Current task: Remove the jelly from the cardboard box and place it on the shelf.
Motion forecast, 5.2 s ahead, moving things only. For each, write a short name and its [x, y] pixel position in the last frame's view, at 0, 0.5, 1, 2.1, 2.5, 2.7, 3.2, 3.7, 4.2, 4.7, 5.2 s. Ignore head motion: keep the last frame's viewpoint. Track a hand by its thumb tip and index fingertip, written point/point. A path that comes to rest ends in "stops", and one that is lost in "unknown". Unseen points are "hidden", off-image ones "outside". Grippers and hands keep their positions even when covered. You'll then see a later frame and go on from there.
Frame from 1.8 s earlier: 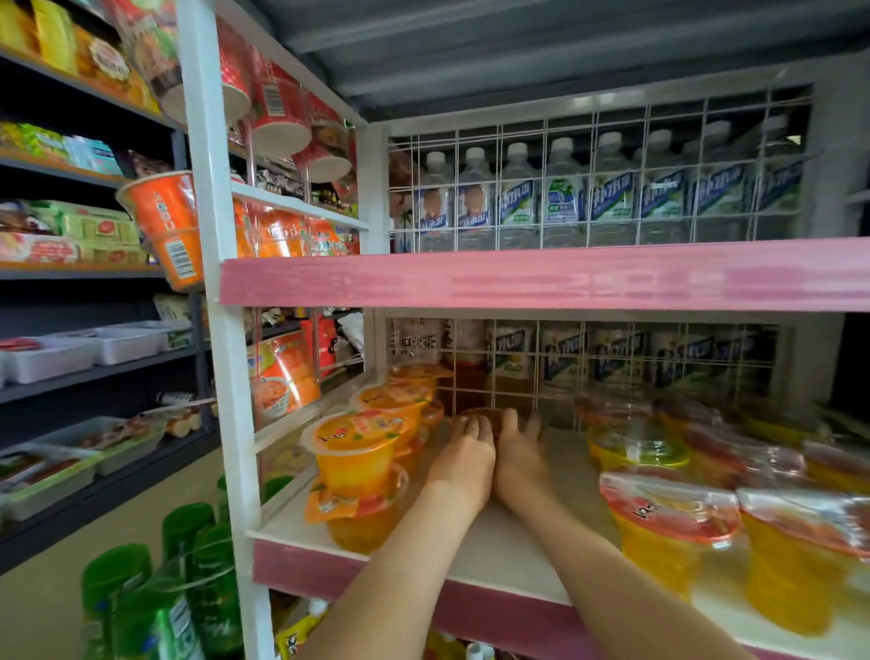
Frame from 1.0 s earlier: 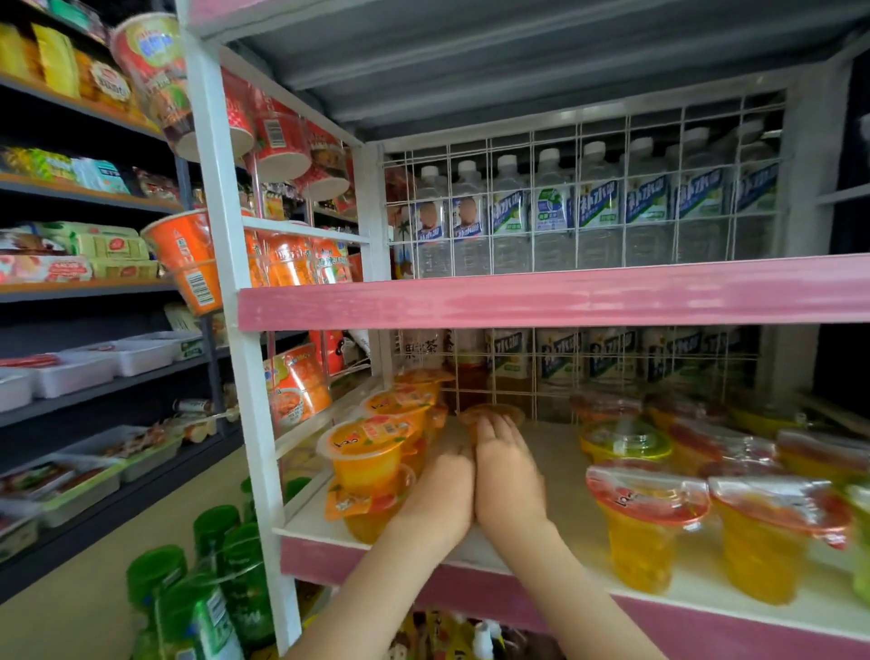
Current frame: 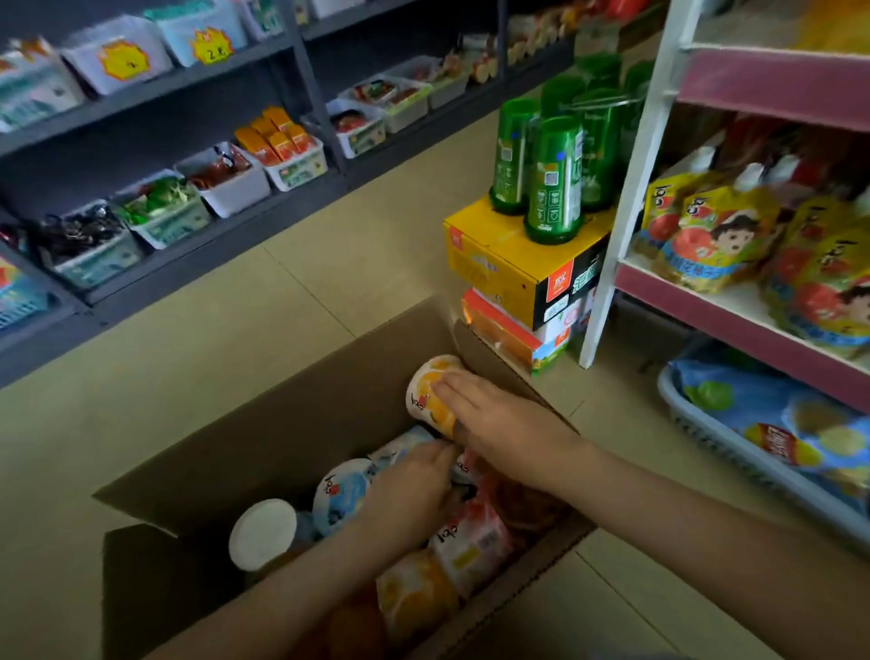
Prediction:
orange jelly cup: hidden [489, 477] [536, 338] outside outside outside outside outside stops
orange jelly cup: [527, 504] [527, 504] [527, 504] [527, 504] [527, 504] [527, 504] [527, 504] [527, 504] [527, 504] [517, 499] [510, 488]
left hand: [463, 474]/[462, 436] [441, 510]/[462, 482] [494, 306]/[525, 304] outside outside outside outside [555, 327]/[553, 295] [472, 501]/[474, 465] [505, 546]/[511, 530] [478, 476]/[494, 467]
right hand: [484, 446]/[449, 393] [524, 489]/[487, 424] [545, 373]/[541, 292] outside outside outside outside [603, 241]/[594, 166] [482, 449]/[462, 388] [534, 500]/[498, 427] [515, 523]/[487, 433]

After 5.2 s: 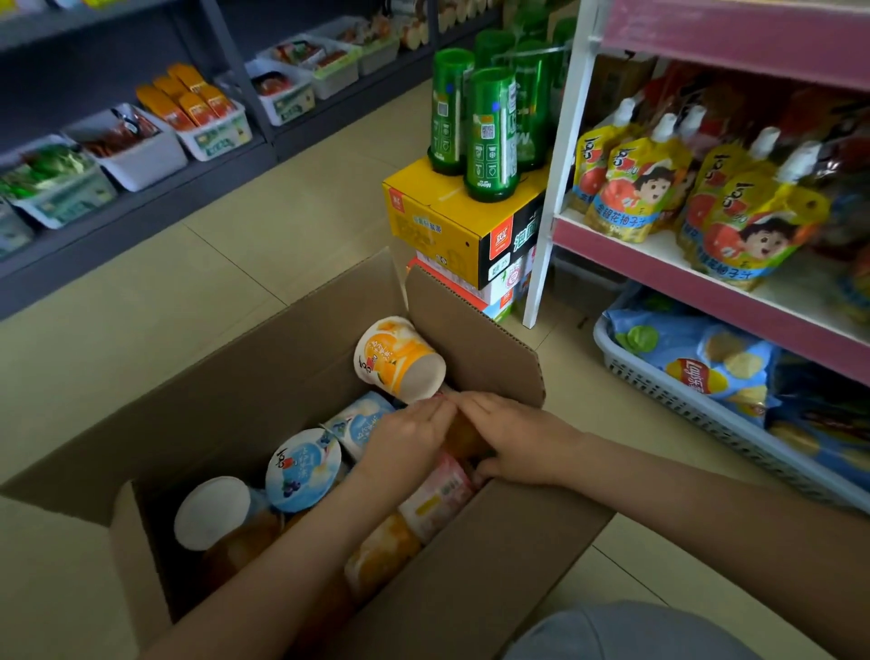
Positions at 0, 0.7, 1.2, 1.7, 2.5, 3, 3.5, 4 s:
orange jelly cup: [465, 435] [495, 237] outside outside outside hidden hidden hidden
left hand: [433, 425]/[448, 417] [487, 260]/[482, 182] [786, 26]/outside outside outside [369, 312]/[362, 283] [238, 494]/[230, 442] [244, 571]/[216, 518]
right hand: [472, 465]/[440, 385] [510, 269]/[500, 187] [855, 24]/outside outside outside [386, 209]/[354, 186] [314, 405]/[273, 385] [325, 518]/[261, 508]

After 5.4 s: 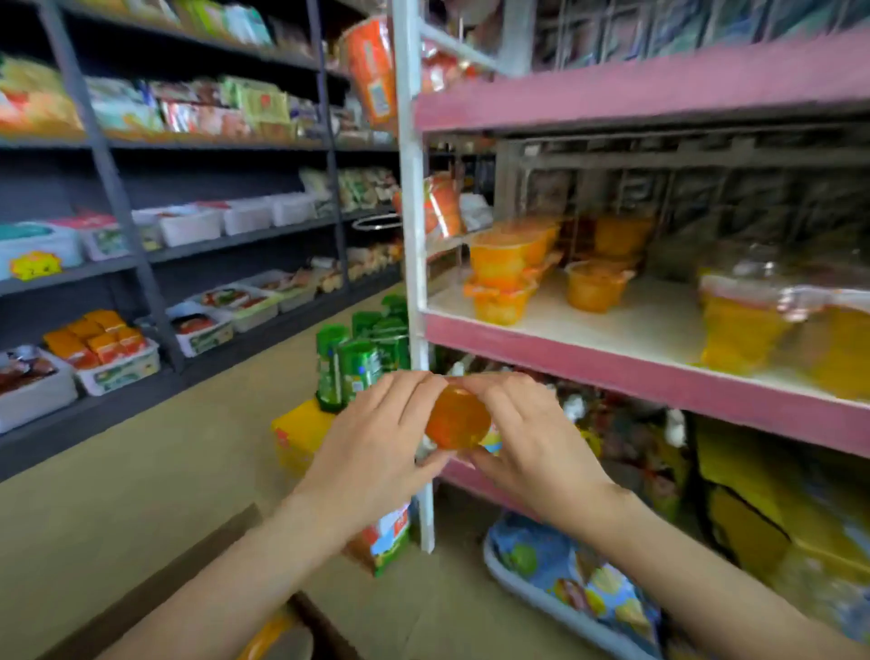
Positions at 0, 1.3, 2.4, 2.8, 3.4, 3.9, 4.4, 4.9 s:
orange jelly cup: [457, 418] [606, 231] hidden hidden hidden hidden hidden [608, 243]
orange jelly cup: outside outside outside outside outside outside [307, 567] [547, 345]
left hand: [454, 444]/[436, 381] [591, 265]/[587, 220] outside outside outside outside [296, 592]/[280, 532] [515, 374]/[521, 308]
right hand: [460, 447]/[457, 379] [590, 273]/[592, 238] outside outside outside outside [313, 587]/[300, 524] [541, 370]/[543, 302]

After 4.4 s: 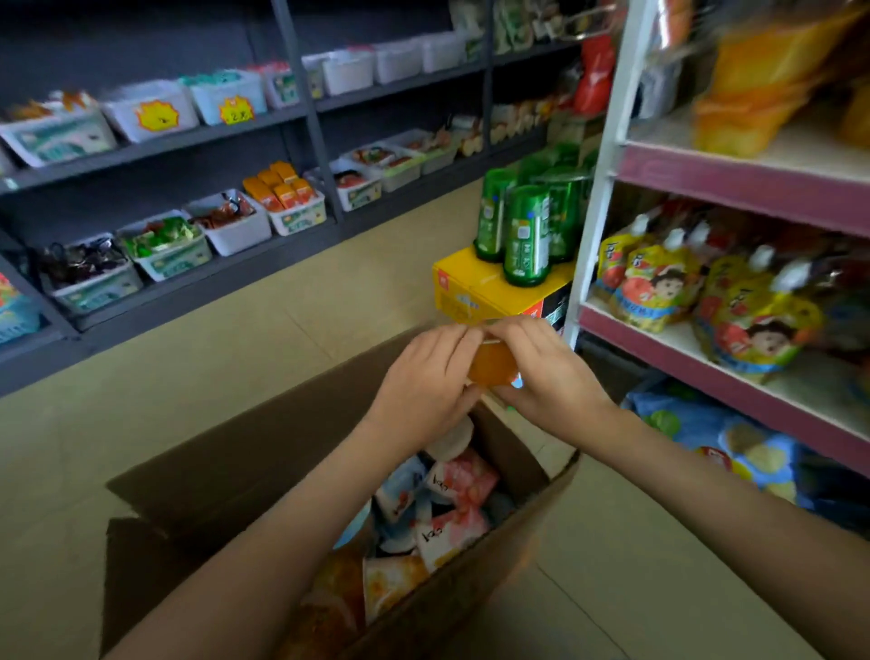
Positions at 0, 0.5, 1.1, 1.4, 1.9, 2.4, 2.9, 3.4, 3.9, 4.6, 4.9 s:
orange jelly cup: [493, 363] [841, 155] outside outside stops
orange jelly cup: [294, 644] [294, 644] [294, 644] [294, 644] [294, 644] [330, 611] [335, 614] [415, 445] [615, 268] outside outside
left hand: [482, 380]/[473, 332] [767, 200]/[811, 107] [839, 143]/outside [729, 202]/[744, 148] [323, 526]/[322, 487] [363, 657]/[321, 571] [360, 626]/[335, 546] [423, 475]/[402, 411] [633, 295]/[621, 237] outside outside
right hand: [494, 381]/[486, 331] [804, 199]/[855, 96] outside [783, 173]/[820, 103] [350, 415]/[321, 381] [340, 543]/[303, 533] [368, 578]/[321, 540] [415, 456]/[391, 377] [596, 300]/[604, 225] outside outside

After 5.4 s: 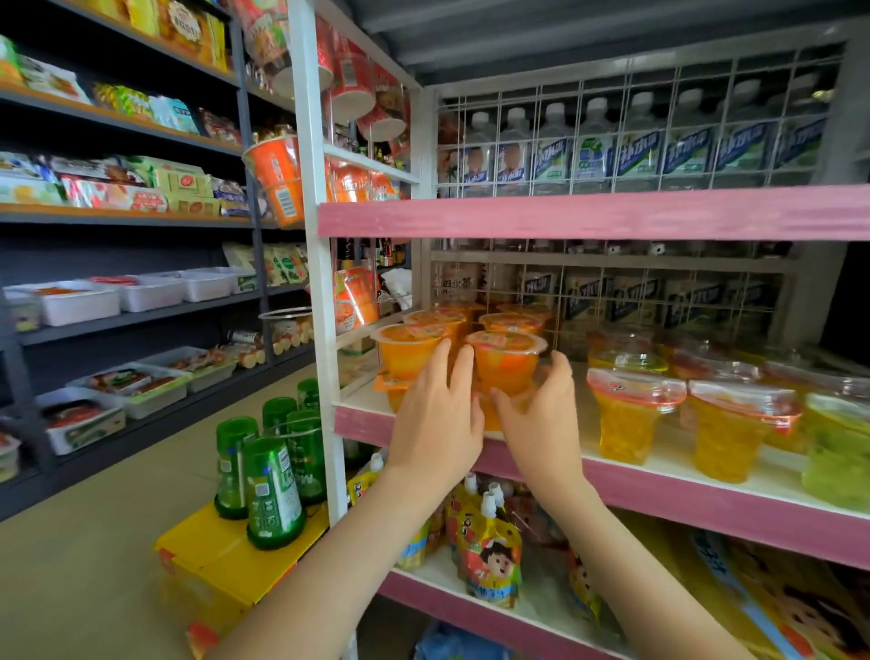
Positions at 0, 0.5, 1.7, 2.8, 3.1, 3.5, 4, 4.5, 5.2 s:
orange jelly cup: hidden hidden outside outside outside outside [395, 540] [470, 443] [534, 375]
left hand: [476, 391]/[468, 339] outside/[137, 616] outside outside outside outside/[277, 536] [432, 588]/[409, 502] [494, 519]/[479, 410] [533, 416]/[526, 337]
right hand: [490, 389]/[549, 346] [208, 579]/[230, 511] outside outside outside outside/[299, 571] [403, 590]/[412, 496] [484, 499]/[487, 413] [514, 407]/[566, 347]

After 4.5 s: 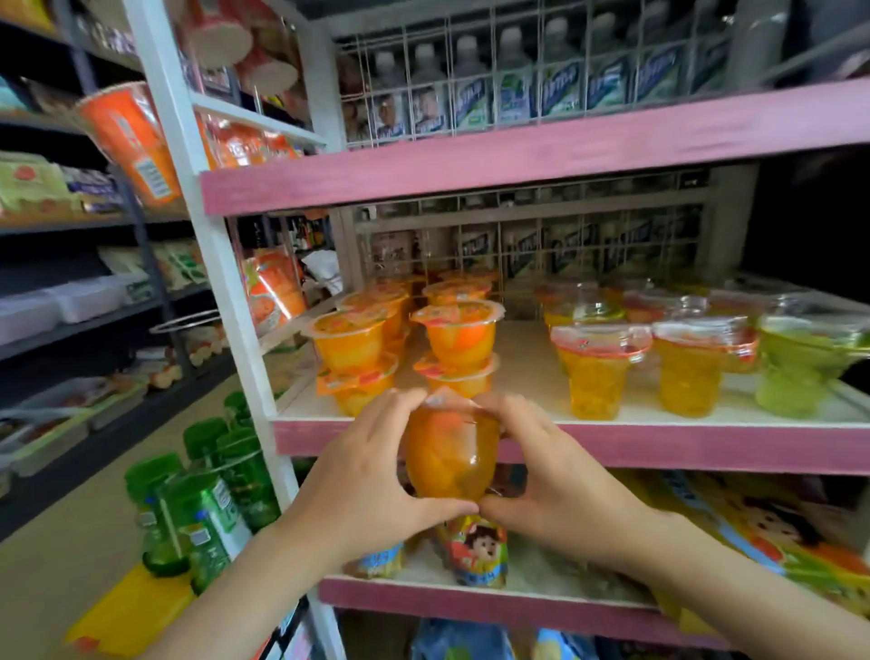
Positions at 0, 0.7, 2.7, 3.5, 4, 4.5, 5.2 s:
orange jelly cup: [459, 332] [459, 332] [451, 346] [448, 340] stops
orange jelly cup: [450, 446] [510, 351] [454, 284] [451, 283] [449, 281] [430, 281] [402, 279]
left hand: [488, 522]/[450, 401] [516, 397]/[490, 305] [466, 333]/[414, 279] [473, 334]/[401, 284] [446, 339]/[397, 287] [372, 340]/[334, 309] [379, 341]/[343, 313]
right hand: [468, 495]/[456, 400] [490, 390]/[536, 310] [421, 304]/[485, 233] [427, 307]/[489, 238] [424, 298]/[464, 242] [404, 293]/[446, 251] [376, 289]/[421, 247]

